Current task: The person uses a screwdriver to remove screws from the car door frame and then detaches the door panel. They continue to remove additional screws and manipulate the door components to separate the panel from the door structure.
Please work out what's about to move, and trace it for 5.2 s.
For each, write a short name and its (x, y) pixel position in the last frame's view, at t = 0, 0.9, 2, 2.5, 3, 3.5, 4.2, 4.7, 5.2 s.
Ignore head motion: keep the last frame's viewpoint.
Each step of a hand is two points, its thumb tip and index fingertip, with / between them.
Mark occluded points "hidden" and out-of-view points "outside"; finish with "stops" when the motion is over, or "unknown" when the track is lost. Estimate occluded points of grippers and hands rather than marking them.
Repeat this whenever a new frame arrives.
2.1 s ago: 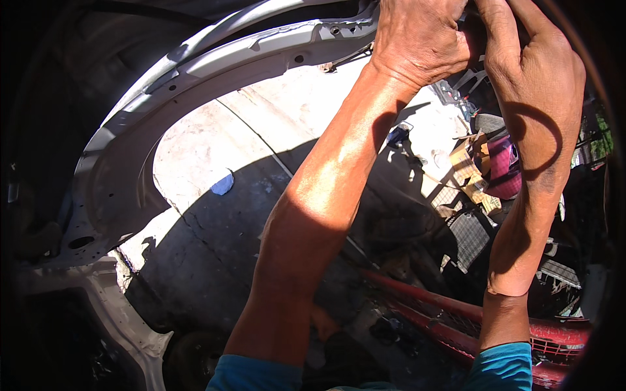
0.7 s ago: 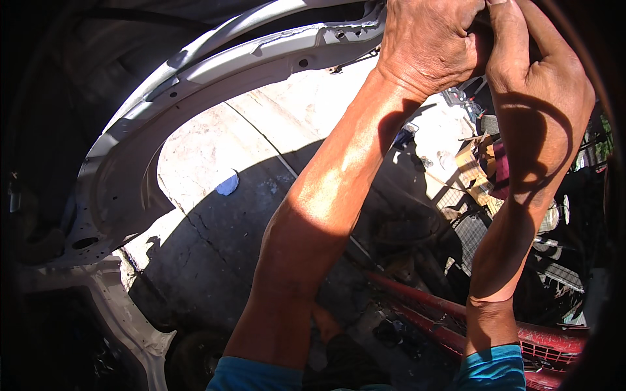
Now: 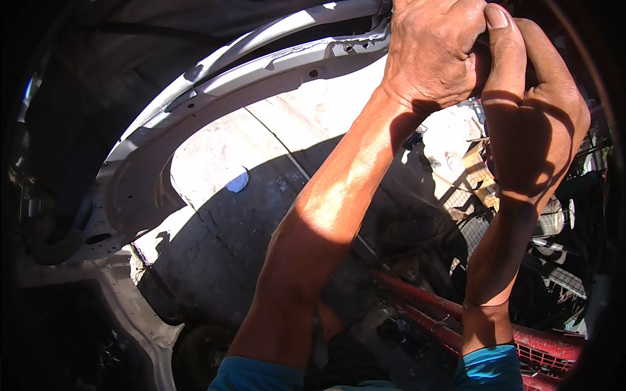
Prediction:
stripped gray car door: (147, 49) hidden (125, 4) (143, 20) (141, 8) outside (109, 17) (141, 43) (94, 69)
left hand: (505, 48)/(493, 28) (442, 48)/(433, 33) (380, 40)/(375, 28) (374, 49)/(369, 38) (421, 45)/(404, 23) (364, 108)/(361, 43) (244, 317)/(236, 309) unknown
right hand: (500, 41)/(500, 46) (444, 45)/(469, 39) outside/(405, 31) (326, 16)/(369, 14) (345, 7)/(386, 15) outside/(424, 45) outside/(400, 24) outside/(422, 18) (360, 3)/(415, 36)

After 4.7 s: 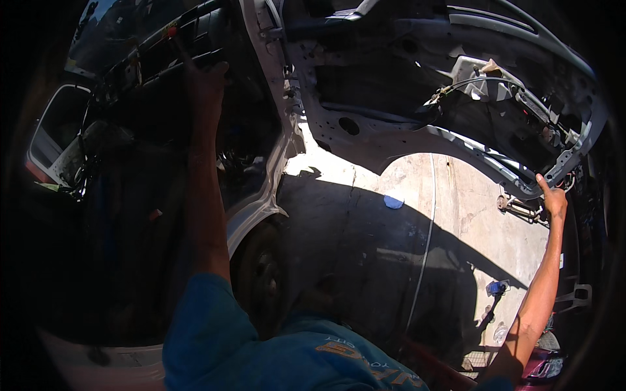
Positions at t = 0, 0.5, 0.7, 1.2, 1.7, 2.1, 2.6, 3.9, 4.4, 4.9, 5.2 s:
stripped gray car door: (465, 103) (454, 92) (469, 101) (464, 98) (457, 95) stops
left hand: (229, 63)/(200, 47) (140, 68)/(141, 59) (153, 104)/(153, 93) (159, 138)/(162, 127) (157, 143)/(160, 132) (156, 142)/(160, 131) (156, 138)/(161, 127) (165, 138)/(162, 132) (444, 188)/(442, 170) (523, 170)/(513, 169) (530, 169)/(524, 171)
right hand: (539, 177)/(549, 195) (531, 172)/(540, 198) (529, 171)/(540, 190) (533, 178)/(542, 199) (539, 194)/(543, 197) (540, 196)/(544, 198) (540, 195)/(543, 196) (539, 195)/(542, 196) (540, 204)/(542, 206) stops

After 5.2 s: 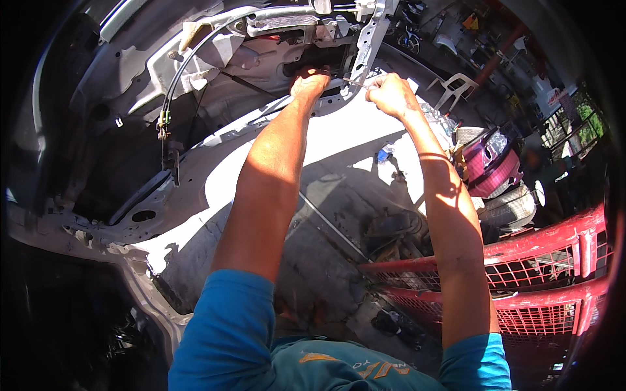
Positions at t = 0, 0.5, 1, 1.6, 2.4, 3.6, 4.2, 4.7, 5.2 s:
stripped gray car door: (196, 90) (205, 87) (191, 88) (192, 90) (209, 89) (191, 90) stops
left hand: (326, 69)/(322, 75) (320, 80)/(317, 83) (308, 75)/(303, 79) (308, 77)/(303, 80) (322, 78)/(316, 81) (317, 85)/(309, 89) (330, 257)/(327, 251) (296, 309)/(291, 308) (304, 318)/(298, 318)
right hand: (373, 95)/(374, 94) (372, 96)/(374, 100) (359, 93)/(364, 92) (363, 90)/(364, 93) (368, 97)/(367, 93) (358, 93)/(358, 86) (373, 91)/(371, 81) (371, 89)/(369, 80) (364, 83)/(365, 77)

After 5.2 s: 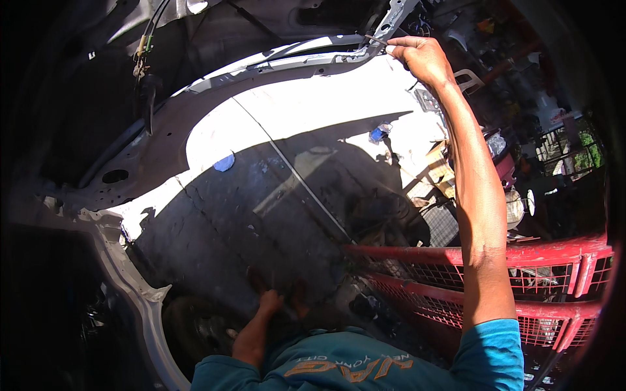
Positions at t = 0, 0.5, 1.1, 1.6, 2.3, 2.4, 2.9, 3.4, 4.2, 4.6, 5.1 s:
stripped gray car door: (188, 20) (188, 20) (188, 20) (197, 23) (200, 25) (207, 20) (215, 25) (237, 18) (243, 20) (250, 15) (251, 11)
thin metal screwdriver: (379, 41) (371, 36) (369, 32) (372, 37) (365, 37) (371, 33) (377, 31) (390, 30) (395, 32) (395, 35) (388, 38)
left hand: (282, 298)/(276, 297) (270, 299)/(265, 299) (269, 301)/(264, 303) (259, 304)/(255, 305) (255, 315)/(248, 319) (254, 315)/(247, 318) (244, 300)/(243, 303) (232, 298)/(230, 301) (231, 306)/(231, 310) (233, 307)/(233, 312) (229, 307)/(228, 311)
right hand: (389, 49)/(389, 43) (378, 43)/(377, 36) (381, 40)/(378, 33) (378, 41)/(376, 34) (373, 36)/(371, 30) (373, 35)/(371, 29) (380, 33)/(376, 28) (392, 33)/(389, 29) (400, 36)/(397, 33) (401, 38)/(399, 34) (396, 42)/(392, 37)

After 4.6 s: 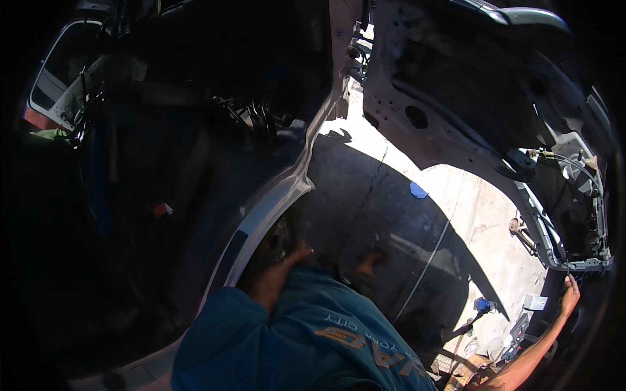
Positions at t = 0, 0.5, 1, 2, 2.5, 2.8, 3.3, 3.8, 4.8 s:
left hand: (313, 251)/(305, 251) (312, 247)/(304, 246) (312, 249)/(303, 246) (312, 251)/(303, 250) (305, 248)/(298, 249) (306, 244)/(297, 245) (310, 244)/(298, 242) (311, 246)/(299, 245) (325, 246)/(317, 242)

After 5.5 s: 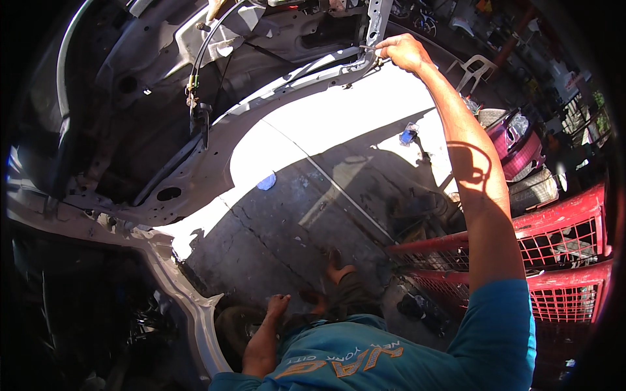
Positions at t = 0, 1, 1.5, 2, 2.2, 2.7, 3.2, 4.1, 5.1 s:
left hand: (290, 297)/(285, 300) (325, 266)/(320, 264) (297, 272)/(293, 272) (264, 291)/(263, 298) (264, 290)/(263, 296) (264, 289)/(262, 294) (263, 287)/(262, 293) (314, 196)/(312, 199) (402, 121)/(395, 124)

